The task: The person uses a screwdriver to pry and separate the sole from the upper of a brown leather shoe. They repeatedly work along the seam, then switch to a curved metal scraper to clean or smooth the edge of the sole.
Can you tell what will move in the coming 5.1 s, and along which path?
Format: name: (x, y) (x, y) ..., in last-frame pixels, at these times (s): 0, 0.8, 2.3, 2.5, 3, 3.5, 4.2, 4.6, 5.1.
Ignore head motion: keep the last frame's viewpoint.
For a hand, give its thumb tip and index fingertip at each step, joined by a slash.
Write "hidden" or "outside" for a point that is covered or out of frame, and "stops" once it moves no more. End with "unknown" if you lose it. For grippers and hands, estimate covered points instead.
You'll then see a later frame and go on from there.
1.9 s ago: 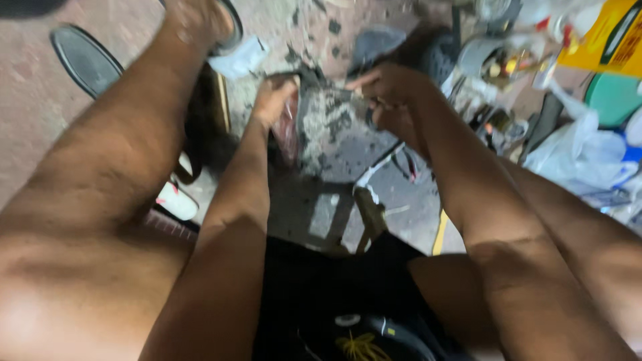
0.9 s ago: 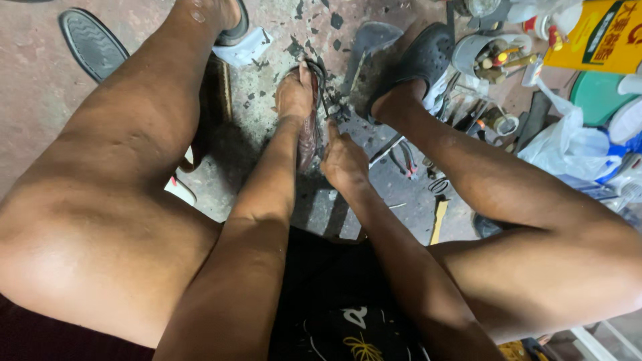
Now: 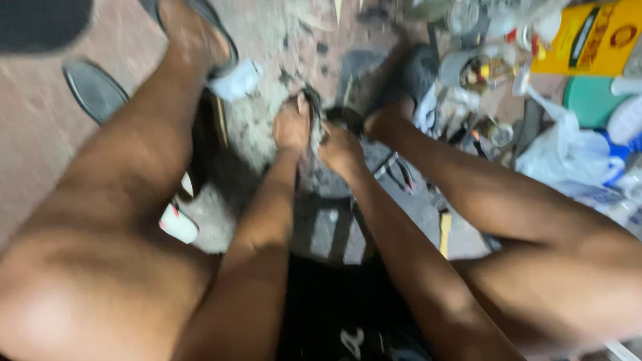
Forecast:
brown leather brogue shoe: (307, 135) (308, 135) (303, 132) (298, 116) (366, 202) (291, 203) (266, 140) (276, 158) (278, 156)
screwdriver with yellow and black handle: (322, 122) (322, 135) (332, 137) (348, 129) (488, 152) (369, 146) (371, 83) (365, 102) (377, 101)
left hand: (303, 88)/(301, 98) (301, 90)/(298, 100) (306, 101)/(305, 108) (296, 85)/(295, 89) (350, 223)/(364, 169) (207, 158)/(273, 132) (318, 190)/(289, 161) (345, 219)/(327, 185) (354, 211)/(323, 190)
right hand: (321, 137)/(318, 113) (324, 151)/(323, 129) (330, 142)/(330, 131) (346, 138)/(342, 135) (383, 230)/(451, 202) (353, 191)/(341, 173) (362, 114)/(348, 103) (345, 168)/(356, 129) (355, 165)/(365, 133)

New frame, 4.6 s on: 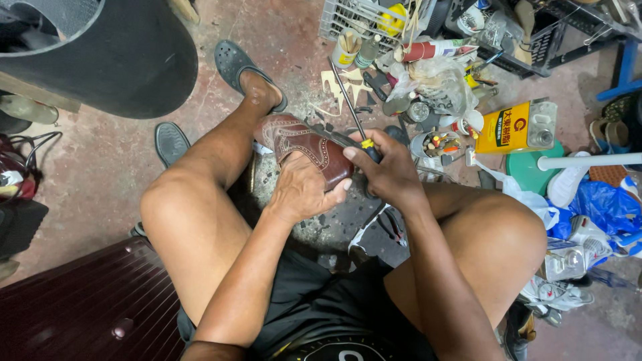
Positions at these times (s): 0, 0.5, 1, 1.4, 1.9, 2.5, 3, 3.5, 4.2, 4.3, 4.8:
brown leather brogue shoe: (309, 148) (310, 150) (319, 144) (310, 143) (282, 119) (283, 128) (303, 151) (317, 153) (342, 144) (336, 152) (309, 194)
screwdriver with yellow and black handle: (357, 120) (363, 118) (381, 124) (369, 127) (348, 143) (365, 127) (374, 135) (394, 123) (393, 117) (396, 118) (427, 125)
left hand: (347, 185)/(336, 167) (352, 188)/(333, 180) (367, 198)/(342, 189) (322, 151)/(334, 144) (281, 157)/(289, 122) (239, 145)/(271, 114) (253, 187)/(298, 142) (313, 214)/(320, 142) (345, 201)/(339, 164) (346, 203)/(338, 144) (303, 253)/(308, 164)
right hand: (347, 153)/(353, 140) (352, 151)/(357, 139) (360, 157)/(370, 143) (341, 168)/(360, 144) (325, 175)/(336, 150) (348, 157)/(344, 145) (356, 163)/(354, 150) (372, 150)/(369, 133) (378, 131)/(371, 123) (383, 129)/(372, 122) (397, 174)/(389, 145)

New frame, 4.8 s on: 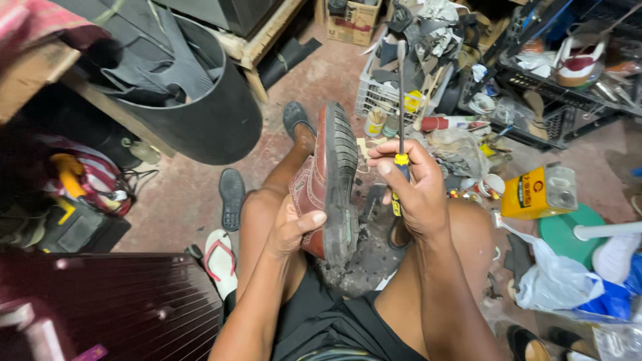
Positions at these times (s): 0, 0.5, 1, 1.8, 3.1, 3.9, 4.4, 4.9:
brown leather brogue shoe: (327, 183) (312, 217) (345, 206) (341, 230) (344, 245) (336, 242) (332, 238) (338, 242)
screwdriver with yellow and black handle: (401, 135) (339, 191) (371, 189) (368, 234) (354, 244) (349, 244) (341, 244) (352, 239)
left hand: (318, 216)/(330, 169) (294, 181)/(320, 178) (335, 185)/(339, 186) (338, 195)/(333, 199) (346, 217)/(334, 231) (333, 209)/(336, 222) (337, 213)/(334, 221) (341, 214)/(338, 226)
right hand: (383, 165)/(380, 151) (335, 255)/(326, 175) (354, 180)/(350, 179) (367, 241)/(366, 232) (357, 247)/(356, 243) (352, 251)/(352, 243) (344, 256)/(346, 242) (357, 246)/(352, 240)

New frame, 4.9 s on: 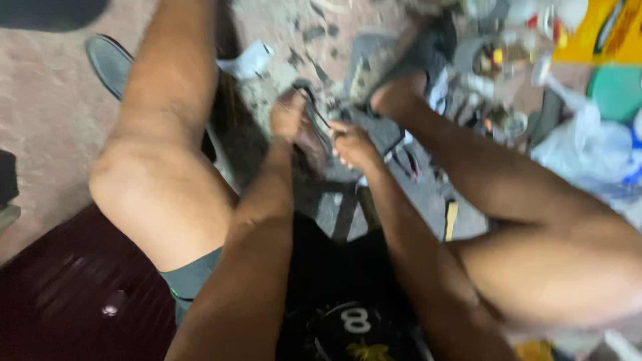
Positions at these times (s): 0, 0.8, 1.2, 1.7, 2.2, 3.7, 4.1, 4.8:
screwdriver with yellow and black handle: (328, 126) (313, 122) (342, 127) (327, 138) (321, 131) (320, 126) (324, 113) (322, 118)
left hand: (307, 89)/(305, 106) (299, 83)/(301, 87) (295, 80)/(299, 97) (296, 88)/(296, 107) (297, 82)/(301, 100) stops
right hand: (336, 140)/(328, 125) (315, 133)/(312, 120) (333, 121)/(324, 114) (335, 147)/(329, 132) (319, 136)/(319, 127) (333, 149)/(325, 129) (336, 125)/(326, 116) (327, 131)/(318, 113)

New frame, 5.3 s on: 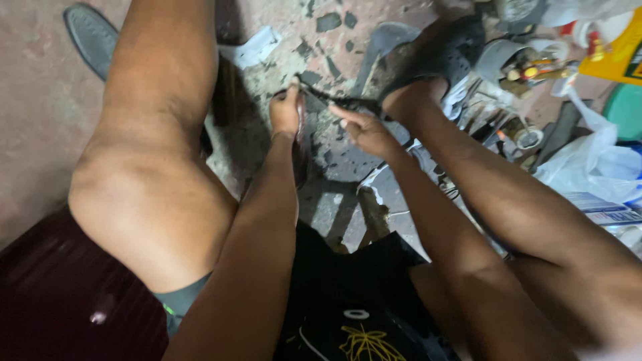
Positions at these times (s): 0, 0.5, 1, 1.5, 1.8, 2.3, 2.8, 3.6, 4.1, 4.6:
brown leather brogue shoe: (301, 135) (310, 135) (311, 130) (310, 129) (315, 131) (316, 133) (317, 134) (308, 131) (307, 131) (342, 123)
screwdriver with yellow and black handle: (331, 105) (332, 128) (324, 115) (331, 121) (327, 148) (338, 144) (333, 145) (335, 145) (328, 135) (393, 192)
left hand: (296, 77)/(303, 94) (292, 77)/(305, 100) (304, 72)/(300, 94) (300, 74)/(304, 95) (301, 78)/(308, 98) (303, 78)/(309, 99) (301, 79)/(308, 96) (300, 74)/(303, 93) (303, 72)/(304, 90) (341, 65)/(340, 84)
right hand: (340, 120)/(327, 102) (342, 149)/(337, 129) (328, 123)/(322, 106) (337, 136)/(332, 117) (336, 169)/(334, 145) (346, 162)/(342, 143) (340, 166)/(338, 146) (328, 162)/(322, 147) (336, 151)/(329, 139) (387, 211)/(399, 200)

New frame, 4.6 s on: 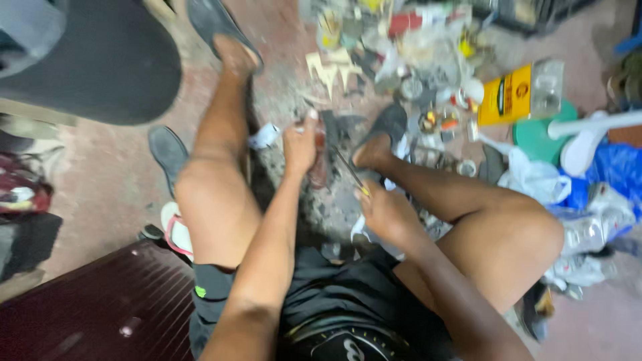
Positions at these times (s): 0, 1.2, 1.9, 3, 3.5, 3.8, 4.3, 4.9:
brown leather brogue shoe: (320, 150) (294, 163) (316, 149) (301, 134) (292, 125) (274, 115) (272, 116) (265, 113)
screwdriver with yellow and black handle: (356, 178) (291, 100) (356, 122) (360, 100) (355, 101) (339, 101) (346, 99) (342, 94)
left hand: (312, 114)/(315, 131) (260, 115)/(289, 113) (288, 138)/(317, 143) (352, 169)/(338, 153) (325, 141)/(332, 150) (306, 141)/(317, 135) (308, 143)/(319, 135) (301, 139)/(307, 128)
right hand: (355, 190)/(363, 186) (298, 134)/(304, 119) (344, 123)/(345, 128) (356, 119)/(366, 135) (356, 127)/(360, 130) (319, 160)/(339, 122) (340, 130)/(349, 129) (332, 121)/(342, 125)

